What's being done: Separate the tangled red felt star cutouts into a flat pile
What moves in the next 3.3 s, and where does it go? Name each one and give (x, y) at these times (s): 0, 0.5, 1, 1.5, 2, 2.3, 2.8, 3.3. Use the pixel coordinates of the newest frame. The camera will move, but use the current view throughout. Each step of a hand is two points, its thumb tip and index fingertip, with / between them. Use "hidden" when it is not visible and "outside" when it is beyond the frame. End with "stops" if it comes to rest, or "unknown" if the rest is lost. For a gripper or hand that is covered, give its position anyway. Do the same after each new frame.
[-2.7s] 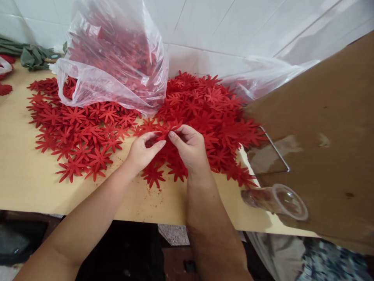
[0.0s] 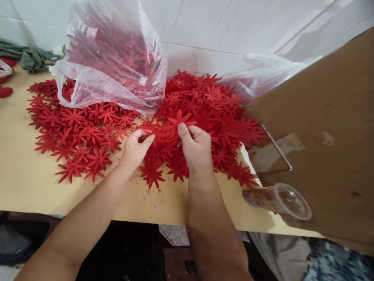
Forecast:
stack of red felt star cutouts: (148, 136) (150, 137) (157, 135) (149, 134) (147, 135) (153, 138) stops
left hand: (154, 136)/(152, 137) (156, 139)/(155, 129) (159, 136)/(159, 134) (149, 135)/(148, 129) (151, 136)/(149, 135) (153, 136)/(151, 135) (154, 137)/(156, 134) (153, 140)/(156, 134)
right hand: (180, 124)/(186, 143) (175, 128)/(177, 129) (157, 137)/(160, 143) (167, 132)/(169, 137) (184, 122)/(183, 135) (164, 132)/(167, 135) (177, 129)/(181, 131) (173, 130)/(179, 128)

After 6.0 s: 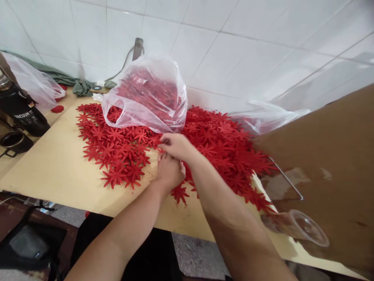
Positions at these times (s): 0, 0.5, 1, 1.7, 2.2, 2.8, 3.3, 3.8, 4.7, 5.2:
bunch of red felt star cutouts: (155, 141) (152, 141) (167, 135) (182, 161) (172, 158) (160, 154) (171, 158) hidden hidden hidden
left hand: (180, 164)/(181, 157) (180, 162)/(179, 153) (174, 157)/(175, 150) (179, 147)/(190, 146) (166, 145)/(178, 138) (157, 142)/(172, 139) (168, 145)/(180, 143) (165, 147)/(179, 142) (160, 146)/(177, 143) unknown
right hand: (163, 145)/(161, 144) (152, 146)/(154, 137) (168, 132)/(164, 131) (182, 162)/(184, 160) (175, 148)/(171, 137) (162, 163)/(167, 146) (163, 173)/(172, 154) (168, 150)/(171, 142) (167, 157)/(174, 145) (164, 158)/(171, 144)

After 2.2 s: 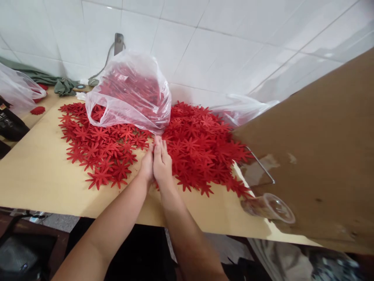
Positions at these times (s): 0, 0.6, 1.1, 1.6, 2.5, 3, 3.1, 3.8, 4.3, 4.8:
bunch of red felt star cutouts: (156, 155) (144, 152) (155, 156) hidden hidden hidden (154, 154) (154, 153) (159, 152) (164, 152)
left hand: (150, 142)/(162, 135) (142, 140)/(156, 137) (152, 142)/(164, 140) (150, 144)/(162, 139) (145, 144)/(161, 140) unknown
right hand: (158, 145)/(155, 134) (145, 161)/(151, 144) (146, 171)/(156, 151) (151, 148)/(156, 139) (150, 155)/(158, 142) (148, 156)/(155, 141) (157, 148)/(157, 140) (163, 138)/(161, 133) (242, 161)/(231, 158) (251, 200)/(258, 207)

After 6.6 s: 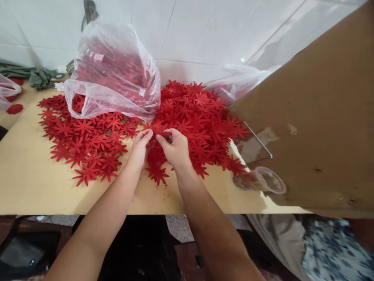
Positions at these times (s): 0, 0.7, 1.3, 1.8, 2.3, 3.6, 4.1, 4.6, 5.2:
bunch of red felt star cutouts: (157, 137) (159, 134) (159, 138) (157, 142) (158, 144) (156, 136) (150, 136) (152, 139) (150, 134)
left hand: (152, 132)/(151, 133) (162, 138)/(162, 135) (165, 141)/(162, 141) (167, 143)/(164, 143) (167, 145)/(165, 145) (166, 139)/(162, 142) (160, 135)/(155, 137) (165, 137)/(159, 138) (157, 134)/(153, 136)
right hand: (156, 137)/(158, 135) (163, 139)/(165, 127) (170, 134)/(168, 132) (173, 133)/(170, 136) (182, 130)/(185, 134) (184, 132)/(201, 120) (173, 145)/(171, 138) (216, 110)/(220, 104) (209, 109)/(226, 97)

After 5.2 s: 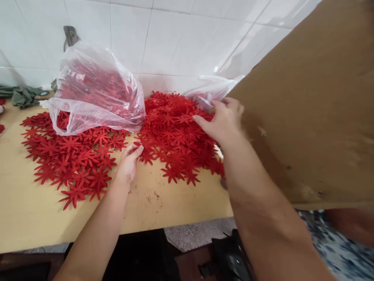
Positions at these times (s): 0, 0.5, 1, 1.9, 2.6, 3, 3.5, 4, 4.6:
bunch of red felt star cutouts: (136, 148) (144, 150) (139, 152) (151, 149) (148, 152) (145, 153) (145, 152) (148, 153) (139, 154)
left hand: (143, 148)/(140, 149) (142, 147)/(138, 148) (150, 149)/(144, 151) (152, 152)/(148, 143) (155, 154)/(152, 146) (148, 149)/(146, 148) (146, 152)/(146, 148) (154, 154)/(149, 149) (144, 149)/(142, 148)
right hand: (188, 120)/(202, 108) (146, 152)/(145, 149) (161, 144)/(160, 137) (153, 149)/(153, 150) (155, 151)/(154, 154) (153, 152)/(155, 156) (149, 155)/(149, 154) (155, 150)/(156, 156) (168, 143)/(179, 135)

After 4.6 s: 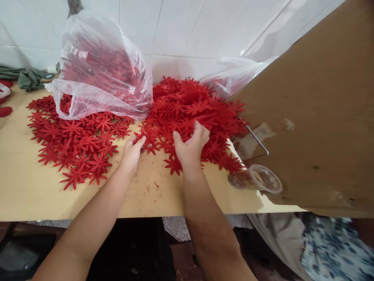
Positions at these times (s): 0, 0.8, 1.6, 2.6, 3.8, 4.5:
bunch of red felt star cutouts: (141, 142) (147, 144) (154, 143) (157, 138) (149, 138) (152, 139)
left hand: (146, 136)/(145, 136) (151, 137)/(151, 140) (158, 141)/(160, 142) (162, 142)/(159, 141) (146, 134)/(144, 136) (151, 136)/(149, 137)
right hand: (173, 132)/(186, 123) (171, 133)/(183, 120) (159, 136)/(161, 146) (159, 136)/(159, 141) (157, 138)/(155, 138) (161, 136)/(161, 137)

